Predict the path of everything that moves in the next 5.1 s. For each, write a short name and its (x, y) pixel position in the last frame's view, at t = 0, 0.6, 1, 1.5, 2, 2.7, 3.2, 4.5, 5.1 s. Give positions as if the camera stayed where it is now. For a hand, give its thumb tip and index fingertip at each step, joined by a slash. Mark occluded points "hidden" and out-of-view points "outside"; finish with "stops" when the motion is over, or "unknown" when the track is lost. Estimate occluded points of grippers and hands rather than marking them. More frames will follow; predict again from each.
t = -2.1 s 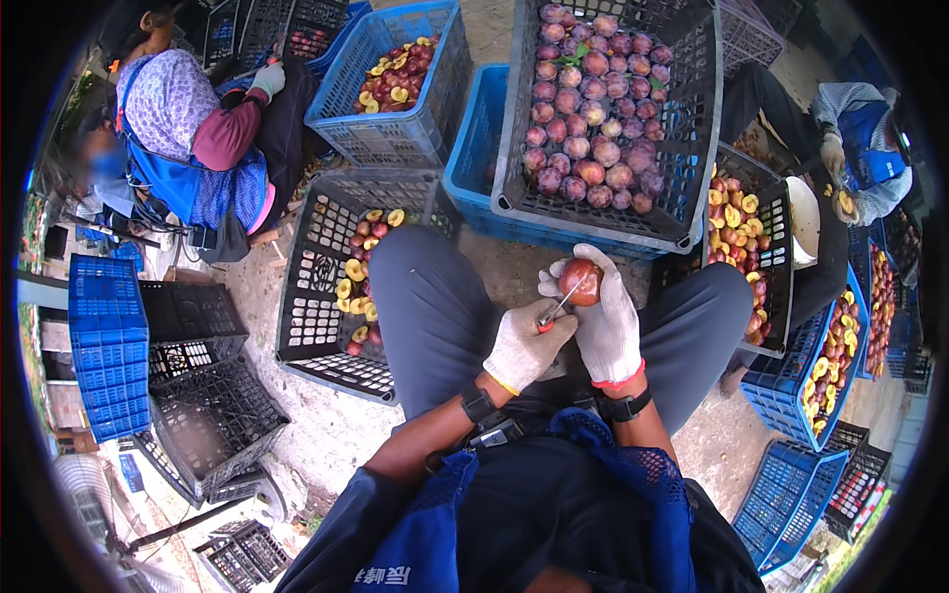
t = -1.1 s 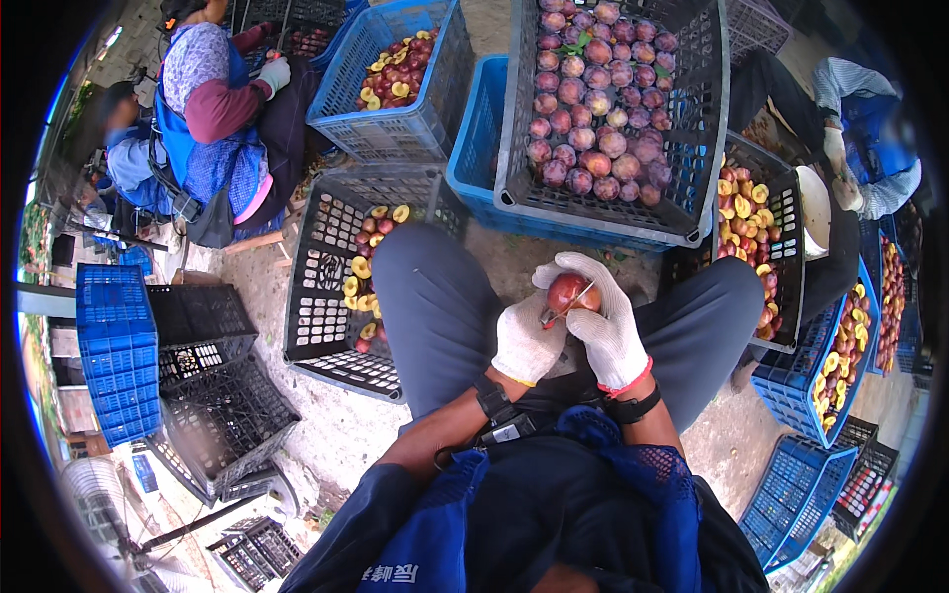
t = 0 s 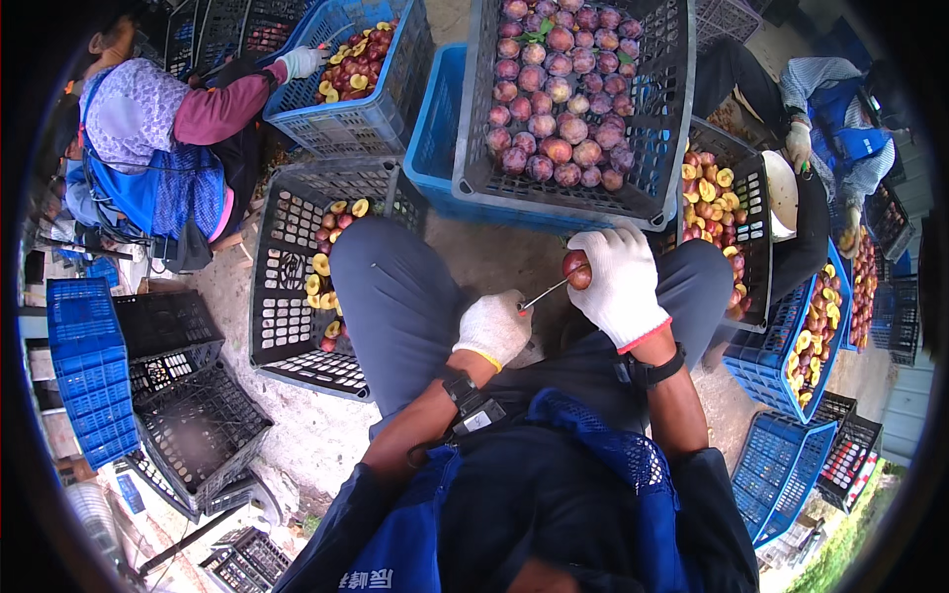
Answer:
curved knife with red handle: (537, 298) (472, 266) (461, 247) (512, 241) (512, 242) (461, 226) (420, 242) (180, 367) (446, 230)
dark red plum: (578, 270) (522, 275) (510, 276) hidden hidden (496, 246) (541, 276) hidden hidden
plum half: hidden hidden hidden hidden hidden hidden (469, 270) (224, 350) (546, 265)
left hand: (526, 311)/(515, 313) (500, 264)/(506, 257) (497, 249)/(496, 259) (510, 241)/(497, 250) (514, 244)/(504, 246) (495, 233)/(499, 239) (463, 241)/(472, 253) (197, 339)/(208, 337) (484, 244)/(481, 247)
right hand: (586, 270)/(586, 239) (508, 303)/(521, 253) (501, 289)/(508, 265) (535, 248)/(530, 239) (518, 242)/(505, 239) (490, 231)/(493, 239) (559, 219)/(524, 254) (293, 246)/(297, 187) (525, 290)/(532, 245)

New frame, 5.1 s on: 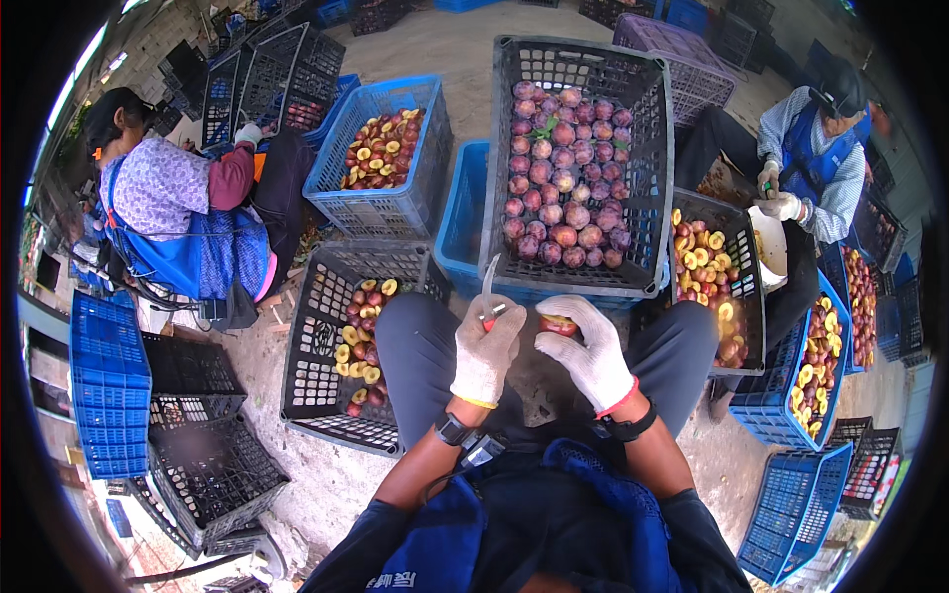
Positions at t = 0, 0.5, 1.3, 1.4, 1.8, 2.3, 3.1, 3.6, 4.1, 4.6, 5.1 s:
curved knife with red handle: (486, 299) (480, 302) (503, 308) (500, 307) (525, 328) (541, 366) (549, 339) (559, 355) (565, 344) (566, 331) (540, 335)
purple-red plum: hidden hidden hidden (592, 205) (555, 313) (556, 360) (601, 342) (593, 344) (581, 355) (575, 358) (553, 356)
left hand: (514, 310)/(511, 312) (509, 310)/(506, 315) (521, 317)/(515, 322) (520, 315)/(514, 319) (544, 331)/(529, 327) (541, 369)/(532, 369) (570, 352)/(568, 356) (576, 363)/(569, 358) (566, 352)/(562, 329) (572, 340)/(562, 326) (533, 337)/(543, 374)
right hand: (543, 342)/(548, 310) (700, 220)/(710, 199) (587, 202)/(594, 199) (583, 191)/(583, 196) (570, 287)/(549, 293) (549, 362)/(548, 342) (623, 328)/(597, 316) (625, 327)/(589, 322) (597, 338)/(575, 335) (579, 335)/(571, 336) (544, 376)/(549, 340)

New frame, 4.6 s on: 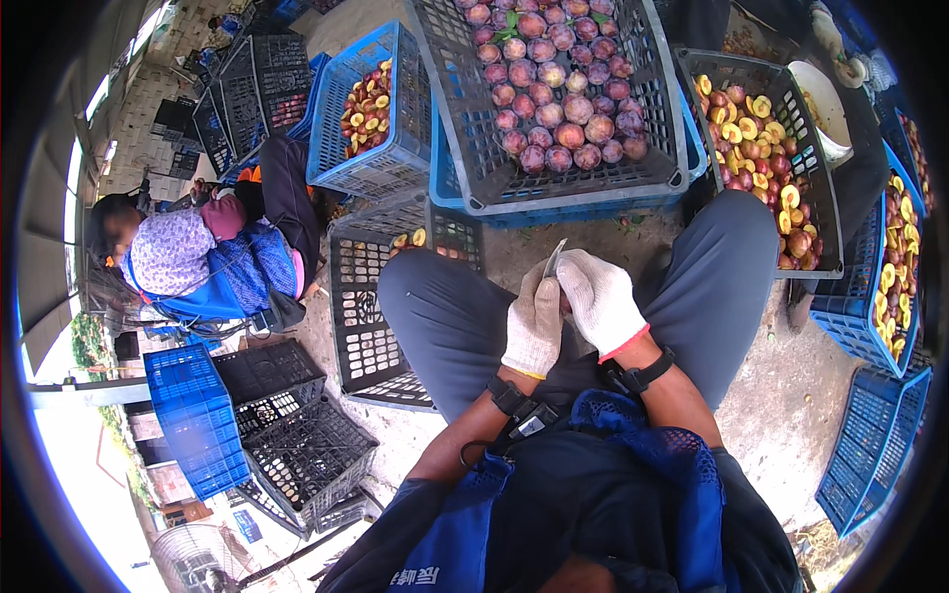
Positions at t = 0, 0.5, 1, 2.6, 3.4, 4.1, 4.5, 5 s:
curved knife with red handle: (552, 265) (522, 275) (489, 308) (551, 297) (560, 317) (538, 326) stops
purple-red plum: (565, 299) (541, 300) (562, 305) (533, 314) (544, 345) (520, 364) (506, 362) (505, 347)
left hand: (555, 278)/(552, 257) (512, 280)/(538, 321) (495, 323)/(502, 358) (558, 320)/(560, 317) (570, 339)/(572, 338) (557, 339)/(550, 323) (539, 330)/(562, 307) (558, 342)/(556, 312)
right hand: (563, 270)/(559, 270) (528, 328)/(537, 278) (550, 331)/(557, 288) (518, 350)/(516, 293) (521, 384)/(525, 324) (517, 407)/(509, 332) (501, 392)/(496, 330) (490, 391)/(489, 324)

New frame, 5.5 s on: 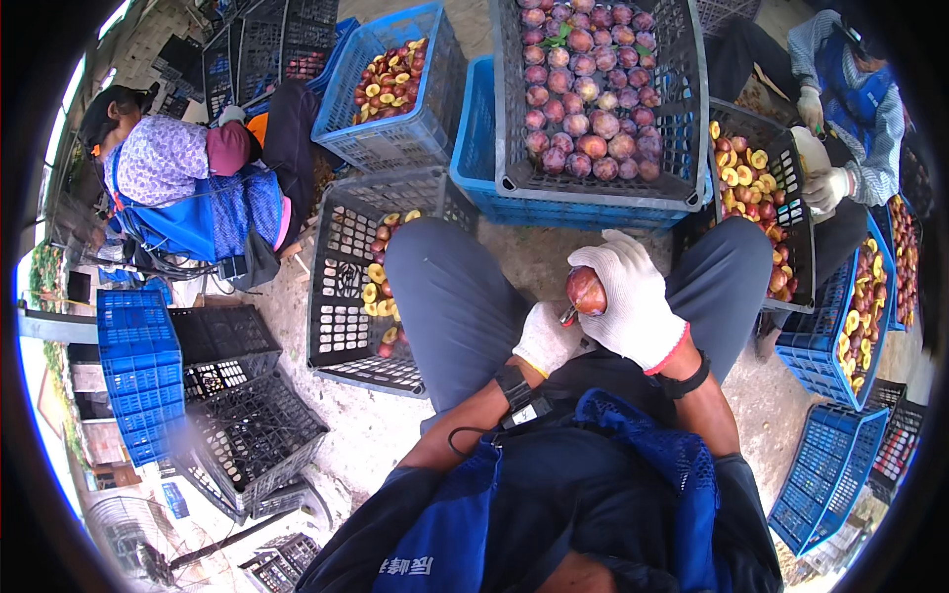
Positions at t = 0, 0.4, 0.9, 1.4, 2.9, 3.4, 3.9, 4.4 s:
curved knife with red handle: (571, 311) (530, 272) (511, 249) (548, 231) (500, 215) (304, 227) (336, 212) (494, 207)
purple-red plum: (587, 291) (636, 240) (558, 276) (575, 270) (584, 269) (712, 238) hidden hidden
plum half: hidden hidden hidden hidden (548, 250) (359, 235) hidden hidden
left hand: (589, 316)/(586, 312) (571, 275)/(578, 281) (542, 248)/(547, 249) (571, 235)/(569, 248) (556, 225)/(555, 230) (343, 209)/(352, 221) (359, 184)/(388, 207) (525, 203)/(516, 219)
right hand: (590, 303)/(581, 261) (618, 274)/(628, 210) (547, 299)/(559, 252) (584, 240)/(575, 248) (586, 237)/(576, 253) (720, 199)/(696, 204) (712, 109)/(712, 107) (603, 147)/(619, 134)

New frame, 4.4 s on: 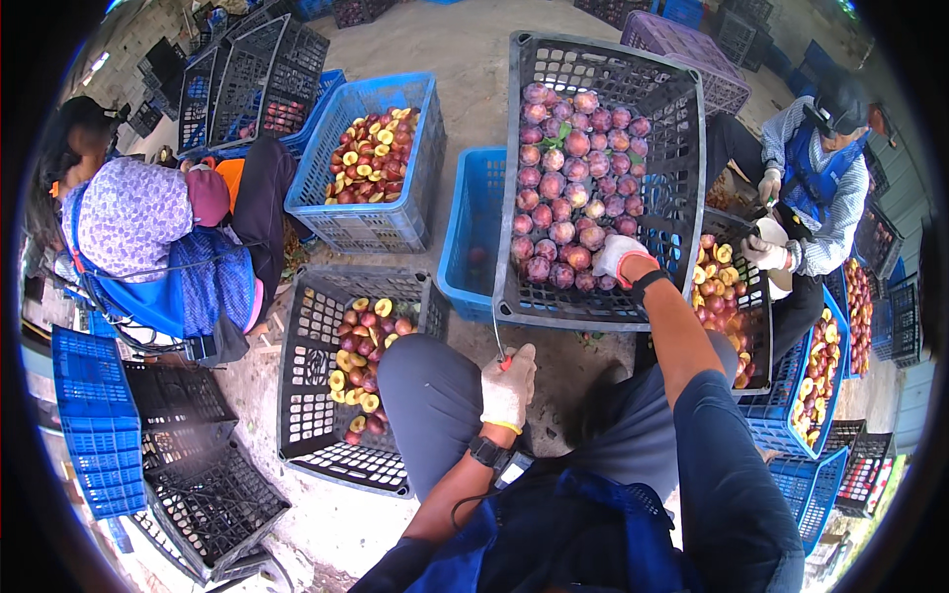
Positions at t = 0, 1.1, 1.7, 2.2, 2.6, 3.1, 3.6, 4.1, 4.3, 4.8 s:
curved knife with red handle: (501, 348) (566, 422) (574, 419) (565, 415) (545, 414) (581, 421) (588, 397) (580, 383) (580, 380) hidden
purple and yellow plum: hidden (584, 425) (592, 421) (578, 426) (601, 397) (610, 406) (612, 398) (600, 394) (598, 398) (593, 425)
left hand: (532, 346)/(524, 362) (571, 439)/(568, 400) (579, 437)/(577, 410) (564, 445)/(563, 439) (566, 438)/(565, 413) (592, 427)/(580, 425) (588, 409)/(576, 413) (571, 396)/(569, 395) (574, 406)/(571, 409) (568, 425)/(563, 423)
right hand: (595, 271)/(610, 255) (583, 438)/(585, 408) (600, 425)/(594, 406) (587, 431)/(579, 413) (587, 417)/(599, 384) (594, 430)/(600, 384) (595, 419)/(602, 381) (578, 408)/(595, 379) (577, 415)/(600, 380) (571, 443)/(590, 409)

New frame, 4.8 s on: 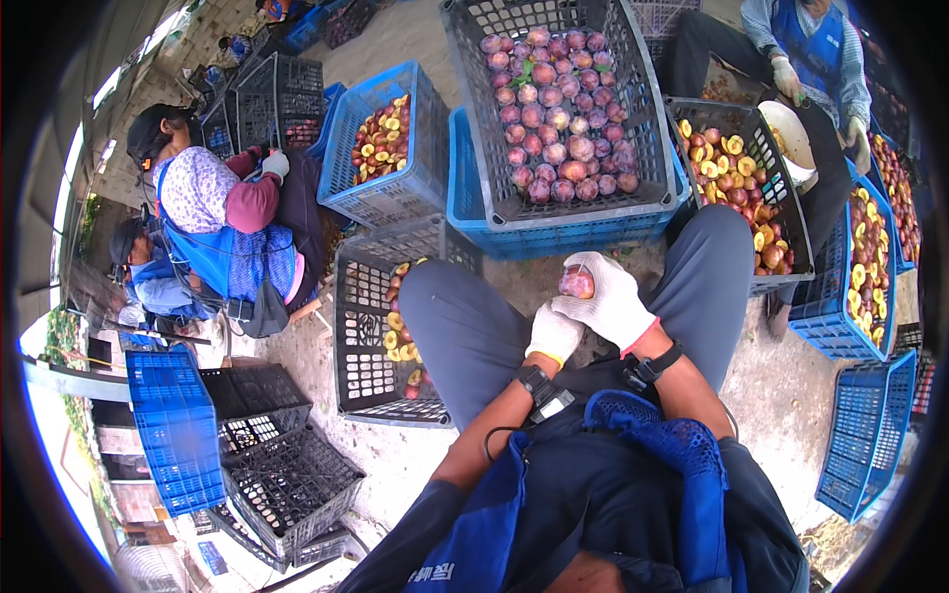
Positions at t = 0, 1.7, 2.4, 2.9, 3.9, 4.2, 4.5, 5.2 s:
curved knife with red handle: hidden (583, 310) (527, 268) (520, 267) (599, 243) (610, 286) (494, 226) (292, 275)
purple and yellow plum: (577, 283) (598, 285) (569, 278) (563, 276) hidden hidden (572, 270) hidden
left hand: (578, 311)/(575, 311) (595, 308)/(593, 307) (553, 266)/(567, 267) (547, 257)/(550, 261) (588, 242)/(579, 238) (585, 266)/(587, 248) (534, 224)/(535, 229) (312, 245)/(331, 248)
right hand: (556, 303)/(572, 269) (603, 302)/(591, 259) (585, 281)/(574, 244) (555, 290)/(558, 260) (593, 238)/(581, 237) (566, 244)/(556, 244) (566, 247)/(559, 254) (772, 129)/(773, 127)

